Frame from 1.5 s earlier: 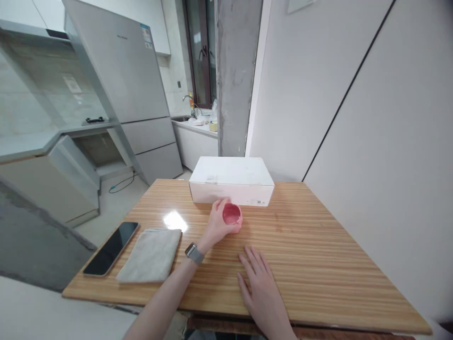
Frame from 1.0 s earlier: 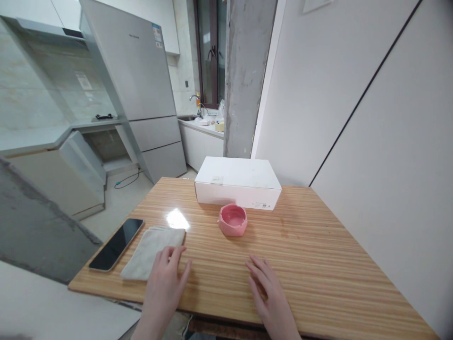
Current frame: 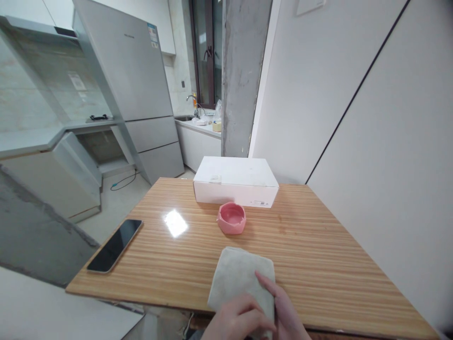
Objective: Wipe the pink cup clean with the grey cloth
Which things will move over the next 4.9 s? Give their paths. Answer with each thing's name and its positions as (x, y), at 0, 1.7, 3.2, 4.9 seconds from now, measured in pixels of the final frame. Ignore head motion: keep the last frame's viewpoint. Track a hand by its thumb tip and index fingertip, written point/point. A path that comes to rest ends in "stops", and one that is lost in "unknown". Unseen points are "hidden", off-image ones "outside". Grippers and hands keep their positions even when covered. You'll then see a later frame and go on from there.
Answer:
pink faceted cup: (232, 218) (245, 217) (230, 237) (231, 220)
grey cloth: (242, 281) (261, 204) (241, 225) (242, 218)
left hand: outside/(274, 335) (231, 209)/(242, 210) (228, 211)/(239, 218) (228, 211)/(234, 215)
right hand: (254, 274)/(245, 279) (260, 202)/(252, 202) (244, 235)/(236, 235) (238, 231)/(236, 234)

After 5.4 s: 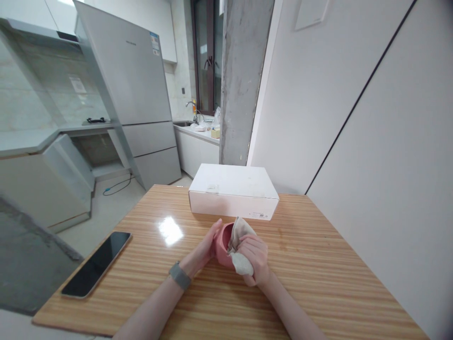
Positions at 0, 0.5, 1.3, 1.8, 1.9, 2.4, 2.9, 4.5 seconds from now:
pink faceted cup: (228, 246) (225, 244) (226, 250) (232, 231) (231, 233) (227, 250) (234, 235) (226, 253)
grey cloth: (242, 245) (239, 239) (239, 245) (244, 234) (243, 236) (242, 247) (244, 233) (241, 250)
left hand: (223, 221)/(238, 233) (223, 222)/(229, 228) (226, 226)/(236, 231) (228, 229)/(235, 233) (225, 227)/(236, 234) (226, 226)/(235, 230) (229, 230)/(237, 231) (226, 229)/(235, 235)
right hand: (239, 267)/(235, 264) (234, 254)/(235, 260) (232, 267)/(239, 269) (234, 248)/(236, 253) (231, 252)/(234, 256) (239, 264)/(243, 266) (237, 246)/(239, 253) (237, 273)/(242, 273)

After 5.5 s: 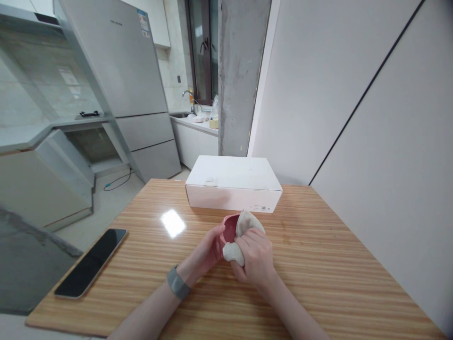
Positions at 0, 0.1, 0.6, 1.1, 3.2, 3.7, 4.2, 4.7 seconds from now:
pink faceted cup: (230, 232) (228, 237) (228, 244) (230, 230) (232, 231) (230, 248) (230, 242) hidden
right hand: (231, 253)/(236, 258) (229, 260)/(236, 262) (241, 255)/(246, 260) (228, 250)/(234, 254) (235, 247)/(237, 252) (245, 258)/(250, 262) (242, 247)/(244, 255) (231, 249)/(235, 251)

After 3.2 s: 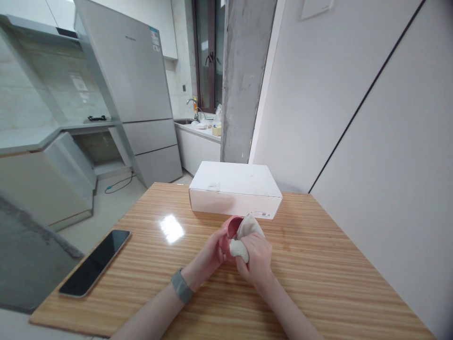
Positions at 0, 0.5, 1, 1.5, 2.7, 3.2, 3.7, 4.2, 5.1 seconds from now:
pink faceted cup: (233, 235) (231, 253) (231, 246) hidden (233, 240) (232, 252) (232, 252) (232, 238) (233, 233)
right hand: (235, 251)/(238, 256) (246, 261)/(250, 266) (242, 251)/(244, 259) (232, 252)/(236, 255) (240, 250)/(243, 256) (248, 262)/(251, 265) (245, 255)/(247, 264) (232, 259)/(235, 259) (232, 251)/(234, 254)

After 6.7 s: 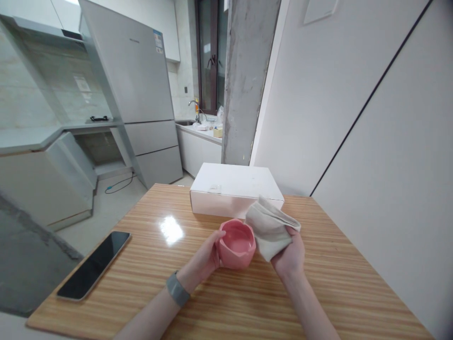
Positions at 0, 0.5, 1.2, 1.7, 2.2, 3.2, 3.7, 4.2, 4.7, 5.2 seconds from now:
pink faceted cup: (236, 244) (237, 245) (237, 240) (239, 246) (241, 250) (247, 253) (245, 248) (247, 252) (245, 255) (242, 250)
grey cloth: (271, 229) (259, 227) (259, 231) (261, 236) (260, 231) (258, 229) (257, 224) (257, 227) (256, 229) (262, 230)
left hand: (226, 232)/(236, 229) (221, 225)/(240, 231) (230, 234)/(231, 223) (223, 227)/(239, 236) (227, 232)/(238, 239) (230, 236)/(244, 246) (227, 234)/(238, 242) (232, 239)/(245, 243) (230, 234)/(247, 242) (230, 234)/(237, 227)
right hand: (284, 222)/(276, 215) (262, 222)/(249, 221) (260, 226)/(247, 222) (260, 225)/(250, 223) (260, 224)/(250, 224) (260, 224)/(250, 227) (264, 223)/(252, 226) (264, 226)/(249, 229) (260, 226)/(246, 229) (263, 230)/(253, 229)

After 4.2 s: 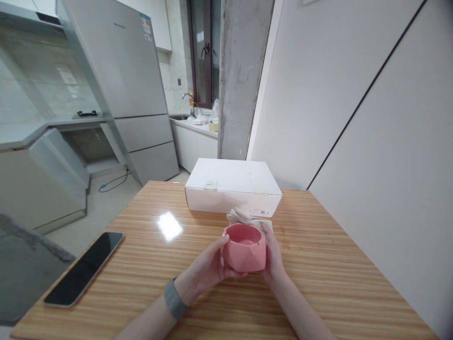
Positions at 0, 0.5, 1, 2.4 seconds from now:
left hand: (228, 236)/(242, 239) (227, 231)/(244, 238) (227, 231)/(234, 224) unknown

